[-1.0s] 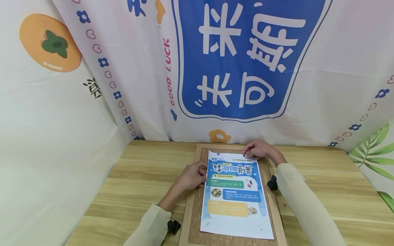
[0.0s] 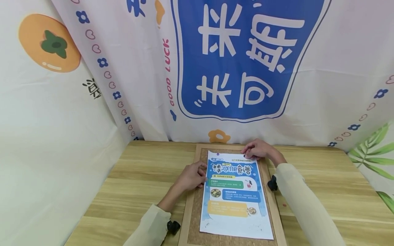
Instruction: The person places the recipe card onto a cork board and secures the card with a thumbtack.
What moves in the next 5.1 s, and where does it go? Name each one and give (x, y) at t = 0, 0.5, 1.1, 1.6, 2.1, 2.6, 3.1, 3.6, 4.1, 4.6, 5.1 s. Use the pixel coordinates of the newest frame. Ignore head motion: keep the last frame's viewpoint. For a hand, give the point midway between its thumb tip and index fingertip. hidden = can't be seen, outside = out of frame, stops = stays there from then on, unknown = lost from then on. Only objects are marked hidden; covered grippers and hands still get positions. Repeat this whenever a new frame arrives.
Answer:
right hand: (238, 154) (238, 154) (238, 154) (238, 154) (239, 153) (253, 163) (266, 174) (277, 188) (279, 194) (279, 201) (283, 204)

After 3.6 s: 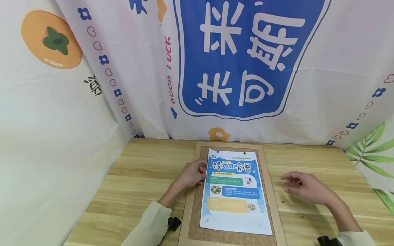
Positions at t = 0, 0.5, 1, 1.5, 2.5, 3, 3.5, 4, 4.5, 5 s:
pink thumbtack: (302, 216) (302, 216) (302, 216) (302, 216) (302, 214) (301, 213) (293, 207) (282, 200) (273, 197) (261, 196)
right hand: (277, 185) (278, 191) (278, 198) (282, 201) (293, 213) (293, 214) (285, 204) (274, 198) (265, 195) (254, 195)

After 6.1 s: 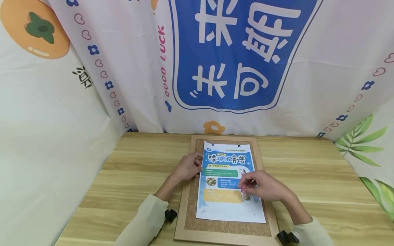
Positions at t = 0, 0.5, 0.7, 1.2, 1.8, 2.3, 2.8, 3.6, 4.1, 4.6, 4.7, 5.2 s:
pink thumbtack: (243, 191) (233, 195) (229, 197) (221, 203) (213, 210) (210, 212) stops
right hand: (236, 191) (227, 195) (223, 197) (215, 203) (206, 210) (204, 213) (203, 214) (203, 213) (202, 213) (202, 212) stops

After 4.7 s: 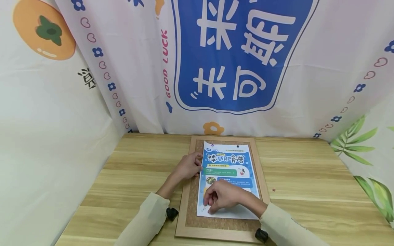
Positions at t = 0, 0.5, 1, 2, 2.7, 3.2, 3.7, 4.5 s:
right hand: (202, 209) (200, 208) (200, 207) (200, 207) (200, 207) (200, 207) (199, 207) (214, 197)

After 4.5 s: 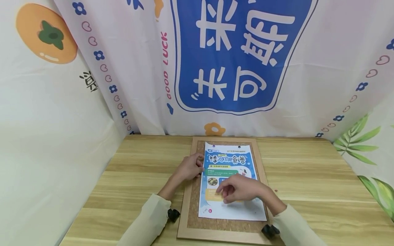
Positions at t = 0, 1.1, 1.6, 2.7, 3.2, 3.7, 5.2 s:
pink thumbtack: (276, 191) (276, 191) (276, 191) (276, 189) (277, 188) (279, 189) (268, 199)
right hand: (215, 198) (259, 186) (274, 187) (270, 188) (271, 189) (272, 189) (260, 199)

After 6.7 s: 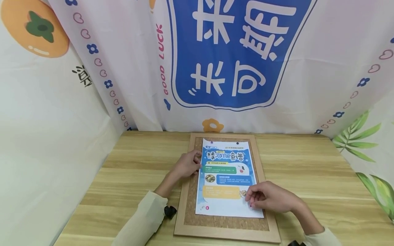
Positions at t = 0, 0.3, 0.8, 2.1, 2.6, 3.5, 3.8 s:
pink thumbtack: (251, 206) (246, 207) (244, 210) stops
right hand: (243, 204) (239, 206) (236, 208) stops

